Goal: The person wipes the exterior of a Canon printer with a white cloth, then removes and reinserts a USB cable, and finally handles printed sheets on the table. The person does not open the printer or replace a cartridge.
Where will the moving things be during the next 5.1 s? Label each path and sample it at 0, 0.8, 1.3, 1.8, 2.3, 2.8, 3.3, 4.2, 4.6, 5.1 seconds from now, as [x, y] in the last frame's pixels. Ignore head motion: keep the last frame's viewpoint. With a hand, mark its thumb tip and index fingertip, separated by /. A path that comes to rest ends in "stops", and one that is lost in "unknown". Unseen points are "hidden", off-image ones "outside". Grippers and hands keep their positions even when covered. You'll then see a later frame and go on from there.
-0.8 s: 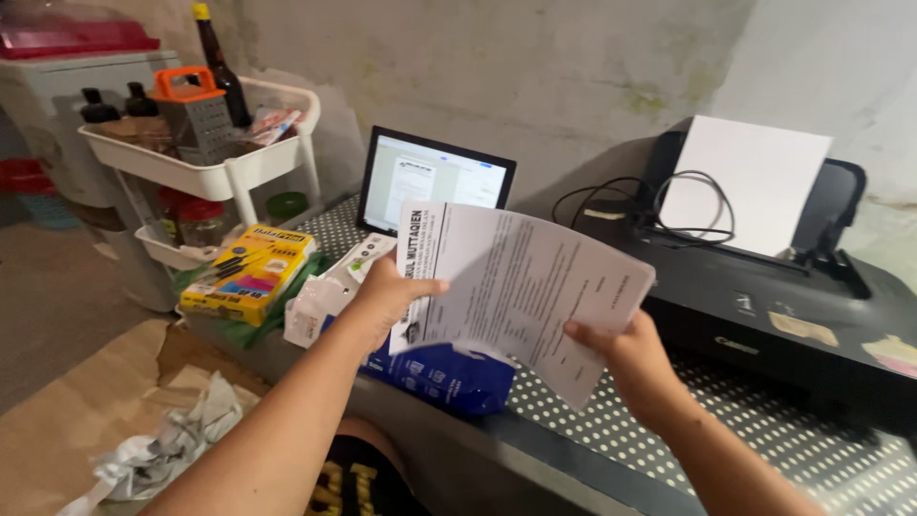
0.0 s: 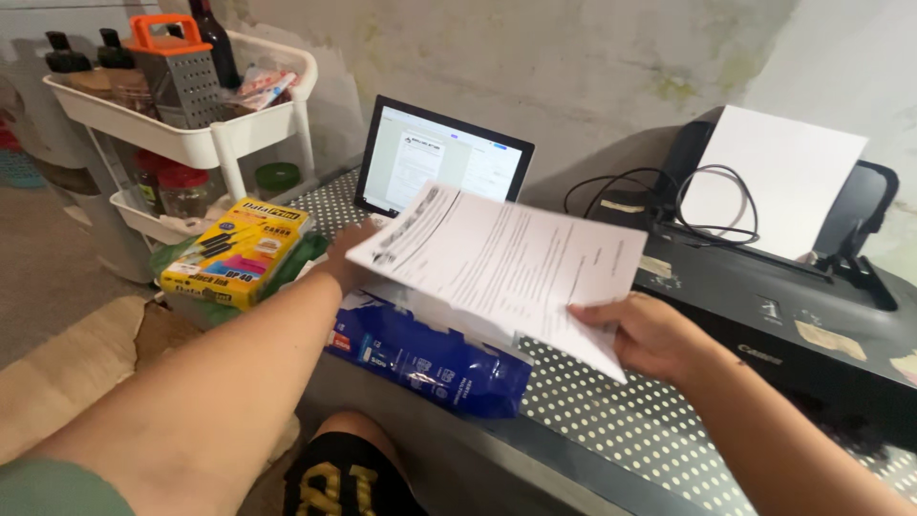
printed paper sheets: [502, 269] [450, 283] [451, 287] [429, 260] stops
green and white wipes packet: hidden [400, 232] [405, 258] [401, 257] [389, 262] [392, 214] [409, 279] [428, 266] stops
torn blue paper ream package: [427, 355] [427, 355] [427, 355] [434, 353] [413, 349] [415, 333] [417, 332] [450, 305] stops
left hand: [412, 259]/[375, 227] [407, 248]/[355, 221] [403, 256]/[366, 232] [407, 318]/[393, 300] [343, 308]/[355, 295] [361, 290]/[369, 280] [363, 280]/[358, 259] [393, 112]/[394, 82] [390, 108]/[392, 93] [394, 119]/[397, 90]
right hand: [579, 310]/[565, 301] [478, 291]/[481, 287] [511, 302]/[530, 288] [486, 335]/[489, 335] [406, 247]/[427, 283] [416, 213]/[411, 223] [432, 267]/[446, 276] [535, 143]/[539, 128] stops

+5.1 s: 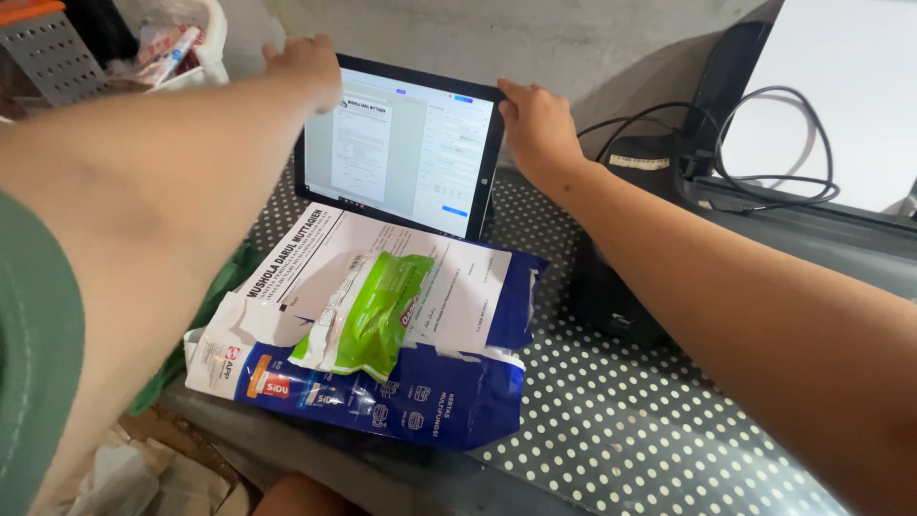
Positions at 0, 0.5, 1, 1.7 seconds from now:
left hand: [319, 88]/[317, 46] [431, 79]/[414, 22] [582, 84]/outside unknown
right hand: [506, 104]/[503, 82] [537, 119]/[549, 79] [830, 130]/[863, 62] unknown

